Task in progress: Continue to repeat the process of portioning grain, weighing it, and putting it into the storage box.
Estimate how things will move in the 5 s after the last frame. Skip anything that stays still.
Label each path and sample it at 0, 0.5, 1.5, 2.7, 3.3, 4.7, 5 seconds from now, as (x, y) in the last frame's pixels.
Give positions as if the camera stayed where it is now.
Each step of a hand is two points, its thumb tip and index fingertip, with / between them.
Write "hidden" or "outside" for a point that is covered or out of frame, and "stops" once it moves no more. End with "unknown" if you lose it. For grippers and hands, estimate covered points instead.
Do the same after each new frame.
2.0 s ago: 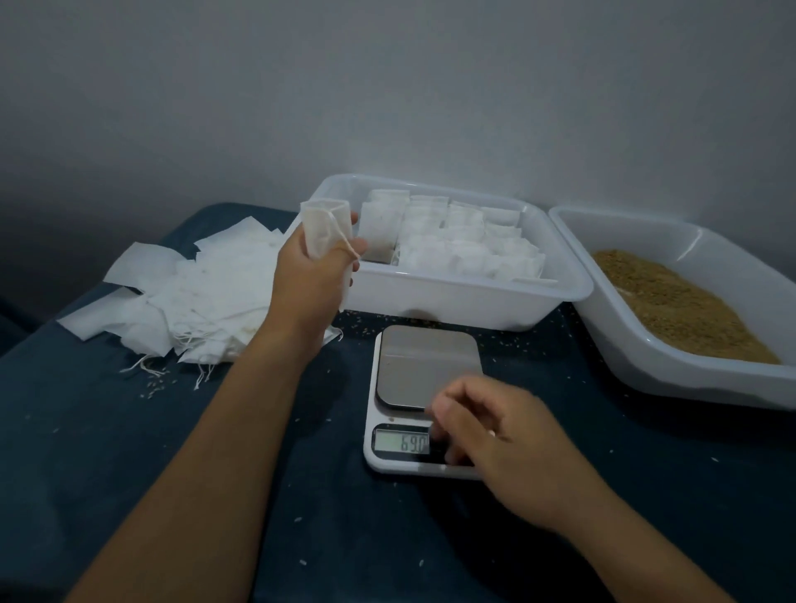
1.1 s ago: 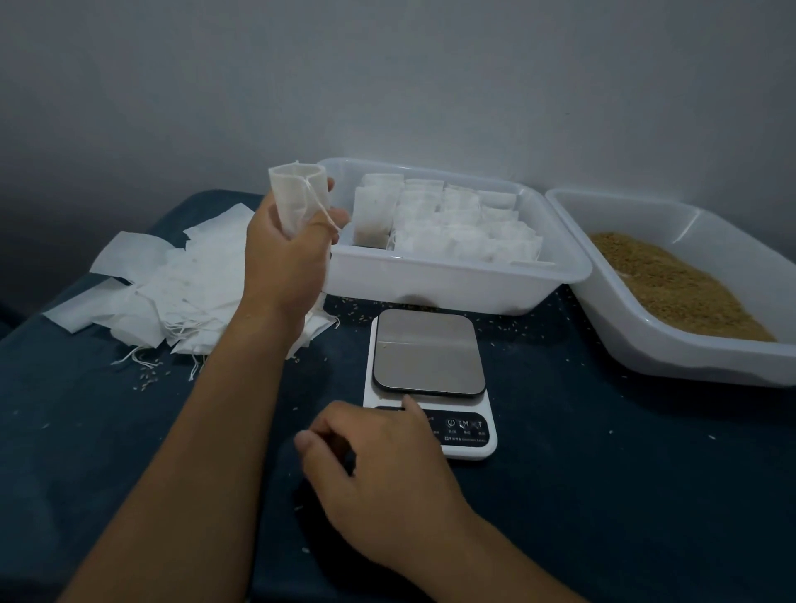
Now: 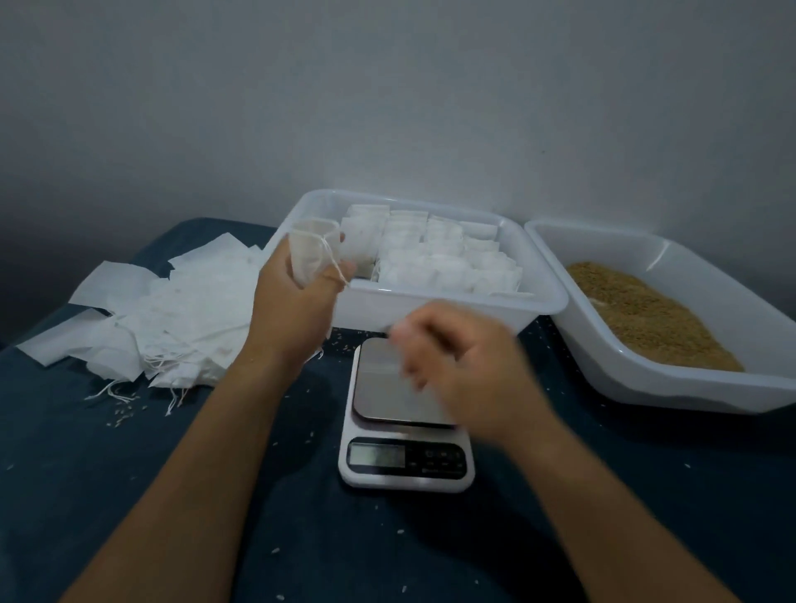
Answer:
white drawstring filter pouch: (315, 252) (421, 332) (423, 341) (428, 338) (408, 325) (411, 342) (412, 341)
clear plastic scoop: hidden (618, 320) (603, 300) (610, 290) (527, 272) (483, 316) (484, 314)
left hand: (346, 262)/(339, 237) (435, 346)/(430, 330) (436, 352)/(431, 346) (443, 344)/(438, 343) (427, 334)/(420, 322) (428, 354)/(418, 337) (431, 355)/(419, 341)
right hand: (398, 328)/(397, 348) (632, 330)/(643, 333) (620, 328)/(622, 327) (625, 298)/(621, 301) (567, 293)/(553, 280) (541, 321)/(509, 291) (532, 317)/(511, 286)

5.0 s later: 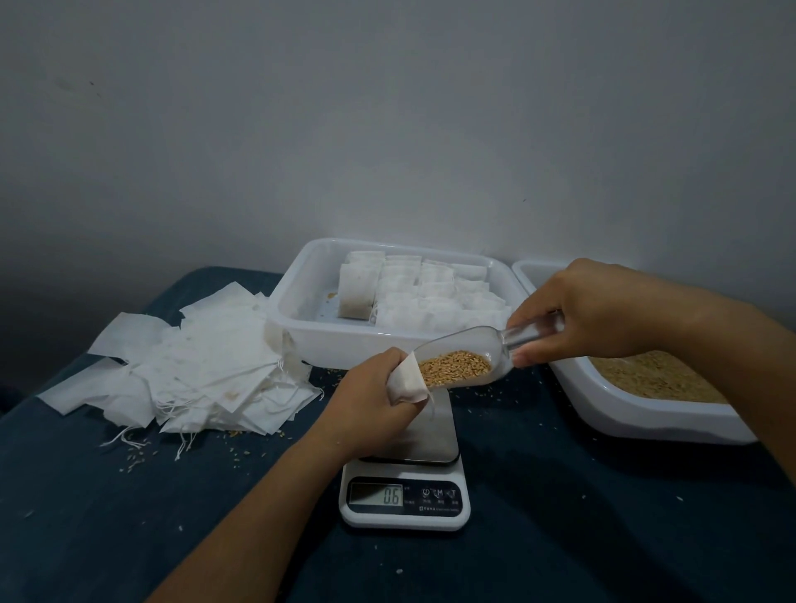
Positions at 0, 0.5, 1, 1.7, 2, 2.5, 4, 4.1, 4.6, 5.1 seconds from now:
white drawstring filter pouch: (407, 382) (406, 384) (407, 387) (406, 387) (406, 386) (383, 360) (405, 343) (403, 342) (409, 343) (421, 347)
clear plastic scoop: (470, 356) (469, 353) (472, 354) (482, 361) (481, 361) (424, 300) (515, 308) (527, 293) (602, 352) (606, 353)
left hand: (425, 394)/(414, 381) (426, 393)/(412, 384) (427, 393)/(416, 386) (424, 392)/(417, 382) (418, 389)/(414, 384) (403, 342)/(412, 346) (404, 347)/(409, 339) (402, 348)/(407, 339) (417, 359)/(413, 337) (428, 383)/(422, 345)
right hand: (510, 359)/(495, 329) (518, 359)/(498, 331) (525, 357)/(503, 331) (538, 371)/(521, 354) (531, 372)/(527, 373) (420, 363)/(437, 362) (503, 346)/(515, 348) (525, 332)/(532, 333) (610, 376)/(631, 382) (502, 288)/(498, 281)

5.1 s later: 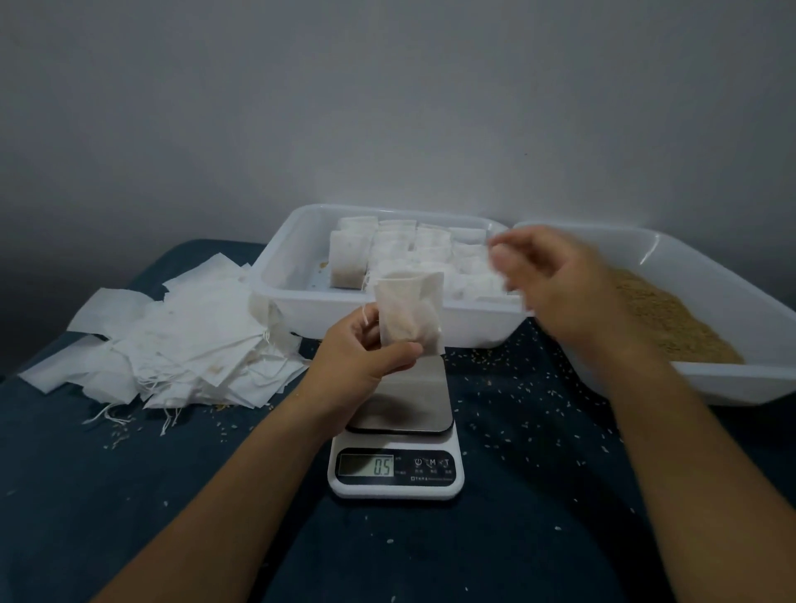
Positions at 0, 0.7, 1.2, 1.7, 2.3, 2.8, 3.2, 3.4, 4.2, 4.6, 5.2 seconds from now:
white drawstring filter pouch: (410, 313) (441, 299) (552, 229) (586, 247) (586, 251) (584, 251) (579, 246) (581, 243) (448, 304) (444, 306) (407, 350)
left hand: (418, 351)/(412, 311) (442, 313)/(441, 296) (551, 241)/(543, 232) (581, 259)/(575, 247) (579, 262)/(575, 250) (578, 261)/(577, 248) (581, 260)/(575, 247) (589, 261)/(574, 245) (472, 336)/(464, 301) (435, 317)/(440, 311) (392, 345)/(389, 321)
right hand: (495, 245)/(492, 238) (448, 272)/(447, 274) (586, 209)/(557, 233) (639, 211)/(592, 250) (637, 222)/(612, 265) (636, 224)/(613, 273) (627, 223)/(603, 257) (623, 206)/(603, 223) (467, 281)/(471, 291) (466, 282)/(465, 294) (422, 339)/(422, 319)

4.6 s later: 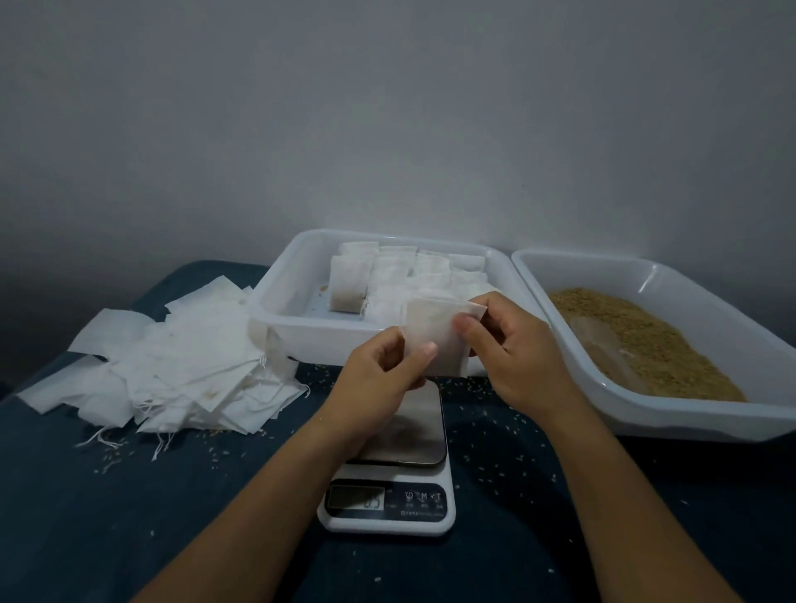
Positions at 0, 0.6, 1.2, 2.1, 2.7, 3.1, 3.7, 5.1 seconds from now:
white drawstring filter pouch: (439, 336) (402, 378) (398, 397) (398, 397) (398, 397) (398, 397) (397, 391) hidden
left hand: (429, 346)/(435, 341) (387, 372)/(385, 349) (354, 354)/(350, 343) (351, 349)/(349, 345) (332, 366)/(334, 362) (337, 372)/(339, 369) (345, 373)/(344, 372) (350, 373)/(353, 373)
right hand: (460, 313)/(459, 325) (416, 368)/(417, 347) (470, 412)/(469, 430) (529, 418)/(521, 417) (463, 369)/(461, 393) (453, 366)/(446, 382) (410, 365)/(414, 370) (270, 256)/(263, 230)

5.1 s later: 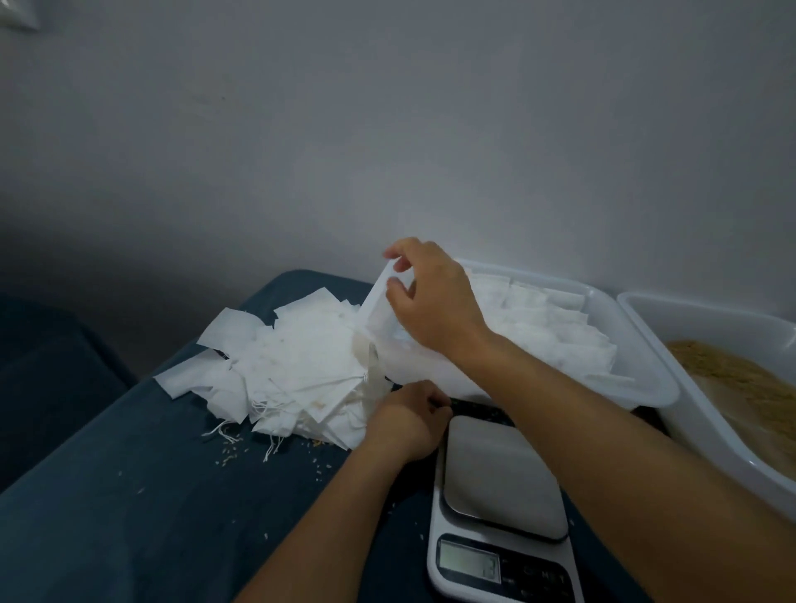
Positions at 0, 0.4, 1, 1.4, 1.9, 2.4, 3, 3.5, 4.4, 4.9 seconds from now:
white drawstring filter pouch: hidden (329, 383) (467, 359) (525, 396) (556, 398) (575, 397) (580, 396) (581, 397) (560, 425) (574, 420)
white drawstring filter pouch: hidden hidden (453, 404) (525, 424) (505, 381) (305, 341) (352, 374) (352, 374) hidden hidden
right hand: (392, 278)/(387, 253) (351, 366)/(345, 364) (495, 361)/(500, 377) (547, 400)/(549, 412) (585, 387)/(580, 396) (603, 385)/(596, 390) (612, 384)/(600, 391) (615, 383)/(604, 391) (580, 397)/(571, 406) (579, 396)/(568, 393)

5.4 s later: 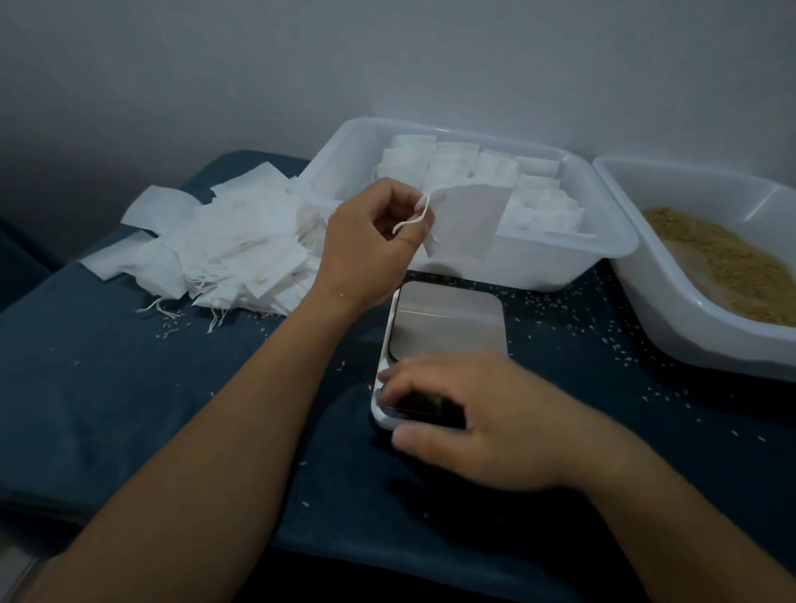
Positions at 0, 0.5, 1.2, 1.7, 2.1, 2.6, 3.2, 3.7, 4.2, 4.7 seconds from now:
white drawstring filter pouch: (466, 221) (463, 217) (473, 235) (487, 243) (494, 248) (492, 235) (496, 229) (487, 229) (491, 245) (486, 261)
left hand: (424, 211)/(424, 216) (421, 204)/(420, 210) (436, 220)/(435, 224) (447, 227)/(446, 229) (450, 230)/(445, 231) (467, 242)/(483, 230) (486, 252)/(494, 236) (460, 251)/(458, 228) (471, 253)/(469, 233) (472, 255)/(475, 236)
right hand: (393, 425)/(379, 400) (368, 505)/(350, 477) (496, 410)/(513, 408) (499, 411)/(530, 395) (511, 341)/(546, 354) (485, 234)/(488, 237) (504, 244)/(494, 255) (490, 259)/(505, 233) (518, 255)/(515, 244) (478, 285)/(481, 278)

